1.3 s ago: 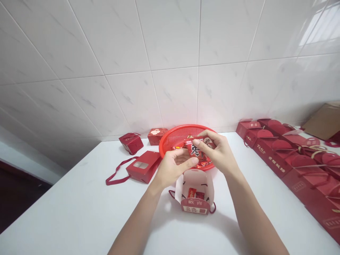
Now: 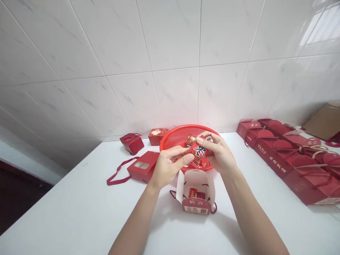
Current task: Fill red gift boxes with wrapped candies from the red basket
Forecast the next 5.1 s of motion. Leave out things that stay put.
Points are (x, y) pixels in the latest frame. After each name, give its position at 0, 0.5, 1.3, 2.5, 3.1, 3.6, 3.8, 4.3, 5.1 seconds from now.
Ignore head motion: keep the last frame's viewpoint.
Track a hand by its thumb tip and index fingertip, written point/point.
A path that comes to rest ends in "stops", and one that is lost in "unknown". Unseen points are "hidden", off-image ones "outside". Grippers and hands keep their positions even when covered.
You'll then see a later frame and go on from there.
red gift box with white characters and cord handles: (196, 195) (196, 195) (196, 195) (196, 195) (198, 196) (200, 200) (200, 200) (204, 202) (202, 202)
red candy packet with black-and-white character: (199, 151) (198, 149) (195, 146) (197, 168) (194, 193) hidden hidden hidden hidden
left hand: (194, 155)/(195, 158) (200, 159)/(197, 145) (196, 160)/(192, 139) (189, 154)/(191, 153) (189, 179)/(187, 185) unknown
right hand: (196, 137)/(199, 142) (196, 136)/(199, 141) (201, 141)/(204, 139) (196, 155)/(199, 160) (206, 179)/(208, 181) (204, 187)/(197, 184) (201, 187)/(197, 186) (202, 186)/(201, 188) (206, 182)/(206, 184)

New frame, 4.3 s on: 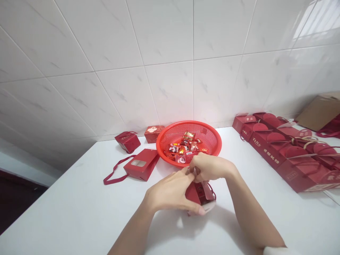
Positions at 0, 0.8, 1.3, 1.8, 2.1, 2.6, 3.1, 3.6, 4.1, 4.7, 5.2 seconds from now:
red gift box with white characters and cord handles: (201, 196) (198, 195) (199, 196) (199, 196) (199, 197) (200, 200) (203, 193) (215, 196) (243, 205) outside outside
left hand: (204, 212)/(199, 186) (189, 192)/(188, 174) (188, 194)/(189, 192) (190, 197)/(194, 186) (191, 197)/(194, 187) (189, 196)/(193, 186) (197, 178)/(199, 162) (203, 175)/(204, 157) (203, 180)/(206, 170) (192, 171)/(195, 166) (194, 175)/(199, 170)
right hand: (198, 181)/(198, 183) (202, 177)/(202, 178) (217, 195)/(215, 200) (213, 190)/(216, 189) (214, 189)/(218, 184) (214, 183)/(213, 180) (212, 171)/(212, 174) (204, 179)/(207, 181) (268, 181)/(265, 189) outside unknown

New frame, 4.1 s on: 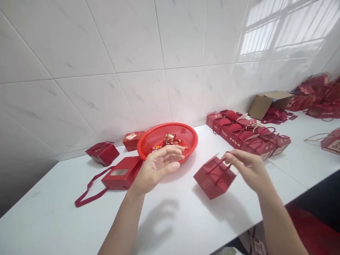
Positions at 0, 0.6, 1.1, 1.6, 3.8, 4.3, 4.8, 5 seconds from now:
red gift box with white characters and cord handles: (215, 178) (302, 157) (293, 156) (286, 154) stops
red gift box with gold lettering and cord handles: (103, 154) (103, 154) (103, 154) (103, 154) hidden (108, 153) (155, 168) (173, 174)
left hand: (181, 163)/(183, 156) (172, 159)/(174, 155) (174, 163)/(178, 158) (178, 167)/(182, 162) unknown
right hand: (226, 154)/(227, 162) (307, 138)/(307, 142) unknown

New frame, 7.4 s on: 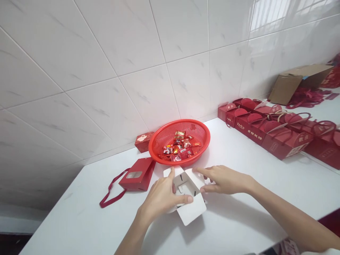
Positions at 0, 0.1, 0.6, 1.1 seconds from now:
red gift box with gold lettering and cord handles: (186, 194) (186, 193) (191, 185) (194, 185)
left hand: (190, 198)/(177, 173) (191, 195)/(180, 174) (196, 184)/(192, 176) (202, 190)/(193, 190)
right hand: (201, 190)/(194, 176) (200, 186)/(193, 171) (205, 172)/(203, 163) (228, 184)/(223, 180)

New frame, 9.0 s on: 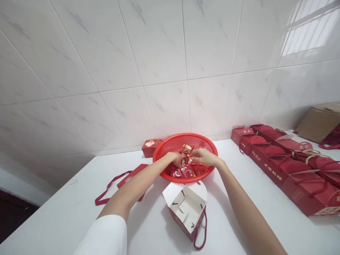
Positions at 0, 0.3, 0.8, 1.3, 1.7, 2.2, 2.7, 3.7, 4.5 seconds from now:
left hand: (181, 168)/(186, 161) (184, 160)/(185, 160) (183, 145)/(181, 148) (183, 150)/(184, 144) (178, 168)/(177, 169) (179, 175)/(179, 172) (180, 176)/(181, 172) (182, 148)/(183, 145) (181, 167)/(182, 164)
right hand: (191, 160)/(189, 161) (192, 160)/(191, 162) (192, 156)/(191, 154) (194, 155)/(195, 159) (195, 173)/(190, 169) (196, 175)/(194, 175) (200, 171)/(194, 170) (198, 152)/(195, 147) (194, 148)/(196, 146)

